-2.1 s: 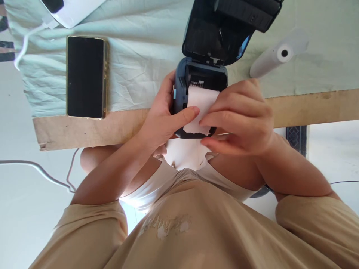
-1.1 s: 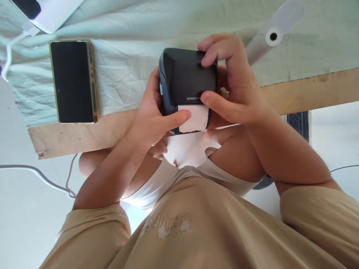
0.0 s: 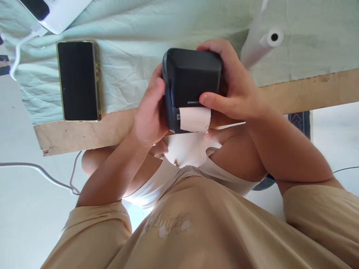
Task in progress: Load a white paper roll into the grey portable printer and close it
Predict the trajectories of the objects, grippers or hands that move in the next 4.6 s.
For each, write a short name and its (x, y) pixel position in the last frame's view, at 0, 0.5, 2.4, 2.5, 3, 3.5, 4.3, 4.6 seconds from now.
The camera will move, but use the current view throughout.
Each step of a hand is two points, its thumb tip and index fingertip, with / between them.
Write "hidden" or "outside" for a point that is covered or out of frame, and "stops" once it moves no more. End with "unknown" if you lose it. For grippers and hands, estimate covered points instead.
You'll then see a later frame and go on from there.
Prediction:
grey portable printer: (192, 88) (192, 86) (187, 78) (188, 77) (188, 76) (188, 72) stops
thin white paper roll with wide black core: (195, 118) (189, 118) (279, 31) (277, 29) (229, 60) (227, 63) stops
white paper roll with narrow core: (263, 46) (263, 46) (263, 46) (263, 46) (263, 46) (263, 46) (275, 30) (270, 30)
left hand: (164, 66)/(185, 69) (159, 61)/(179, 61) (159, 62)/(176, 66) (159, 61)/(178, 67) (161, 67)/(176, 66) (160, 64)/(175, 65) (163, 63)/(178, 67) (162, 62)/(177, 69)
right hand: (197, 103)/(194, 54) (200, 114)/(193, 51) (275, 24)/(267, 35) (258, 40)/(264, 27) (213, 79)/(223, 61) (261, 47)/(279, 9) (275, 24)/(282, 11) (275, 26)/(271, 22)

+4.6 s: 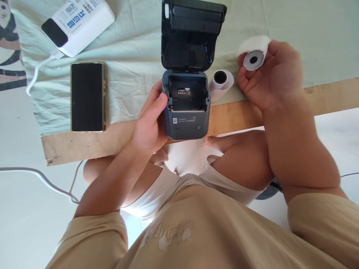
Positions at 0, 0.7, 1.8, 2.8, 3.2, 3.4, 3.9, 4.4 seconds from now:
grey portable printer: (187, 90) (187, 92) (188, 107) (187, 88) (191, 90) (190, 92) (188, 100) (190, 103)
white paper roll with narrow core: (254, 55) (259, 61) (194, 87) (188, 107) (194, 117) (195, 118) (193, 129) (190, 133)
left hand: (163, 83)/(176, 87) (165, 84)/(177, 87) (172, 93)/(175, 83) (187, 109)/(176, 84) (191, 122)/(177, 79) (189, 122)/(177, 81) (187, 119)/(176, 79) (179, 96)/(183, 87)
right hand: (260, 50)/(257, 46) (268, 37)/(259, 45) (198, 98)/(195, 89) (186, 136)/(194, 140) unknown

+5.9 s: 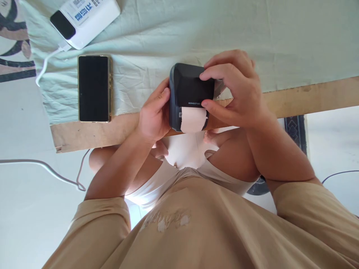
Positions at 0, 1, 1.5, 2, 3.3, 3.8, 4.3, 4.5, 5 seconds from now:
grey portable printer: (191, 94) (192, 80) (191, 82) (190, 88) (192, 88) (191, 89) (189, 105) (189, 103) (187, 88)
thin white paper roll with wide black core: (215, 87) (215, 87) (215, 87) (215, 87) (219, 77) (230, 66) (196, 90) (195, 84) (189, 96)
white paper roll with narrow core: (194, 120) (193, 97) (193, 100) hidden (247, 55) stops
left hand: (168, 81)/(179, 86) (176, 86)/(185, 83) (177, 87)/(185, 89) (174, 86)/(182, 87) (174, 85)/(182, 90) (173, 85)/(183, 90) (173, 84)/(182, 92) (173, 86)/(183, 87) (175, 83)/(181, 92)
right hand: (202, 100)/(199, 85) (223, 69)/(222, 74) (195, 98)/(193, 92) unknown

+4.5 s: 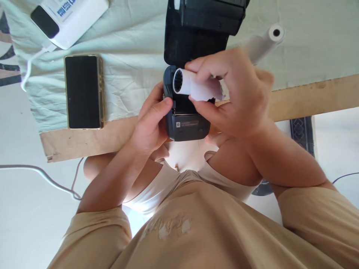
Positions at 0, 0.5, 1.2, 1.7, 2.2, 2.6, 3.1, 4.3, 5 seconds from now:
grey portable printer: (188, 106) (185, 89) (187, 84) (188, 95) (185, 92) (183, 97) (184, 88) stops
thin white paper roll with wide black core: (195, 84) (186, 99) (191, 111) (190, 129) (189, 124) (182, 130) (187, 104) (253, 59) (225, 70)
left hand: (168, 88)/(181, 88) (170, 84)/(178, 94) (190, 116)/(180, 86) (189, 115)/(174, 85) (161, 80)/(175, 74) (153, 79)/(173, 76) (174, 90)/(180, 75) (172, 85)/(177, 73) (171, 85)/(176, 74)
right hand: (203, 92)/(191, 88) (195, 102)/(194, 110) (238, 54)/(238, 23) unknown

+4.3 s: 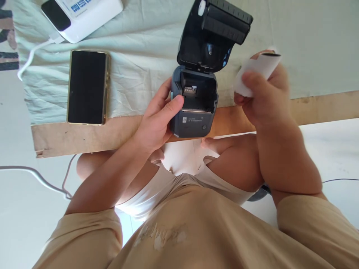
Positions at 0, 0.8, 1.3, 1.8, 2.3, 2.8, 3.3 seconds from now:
thin white paper roll with wide black core: (257, 72) (230, 80) (230, 80) (230, 80) (230, 80) (230, 80) hidden
white paper roll with narrow core: (263, 62) (263, 62) (279, 47) (220, 88) (193, 93) (193, 105) (200, 115)
left hand: (184, 88)/(187, 77) (184, 88)/(186, 78) (183, 89)/(187, 79) (183, 90)/(187, 81) (183, 90)/(185, 81) (189, 116)/(185, 84) (198, 127)/(182, 73)
right hand: (240, 78)/(251, 68) (267, 74)/(280, 31) (267, 58)/(280, 30) (214, 107)/(220, 66) (207, 96)/(207, 102) (193, 130)/(197, 132) unknown

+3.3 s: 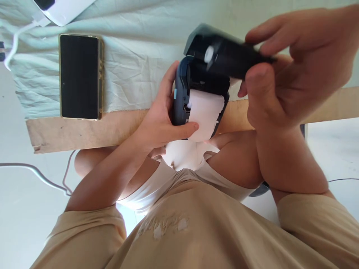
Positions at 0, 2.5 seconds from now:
grey portable printer: (202, 82) (197, 88)
white paper roll with narrow core: (205, 111) (192, 113)
left hand: (201, 124)/(184, 59) (169, 78)/(186, 85)

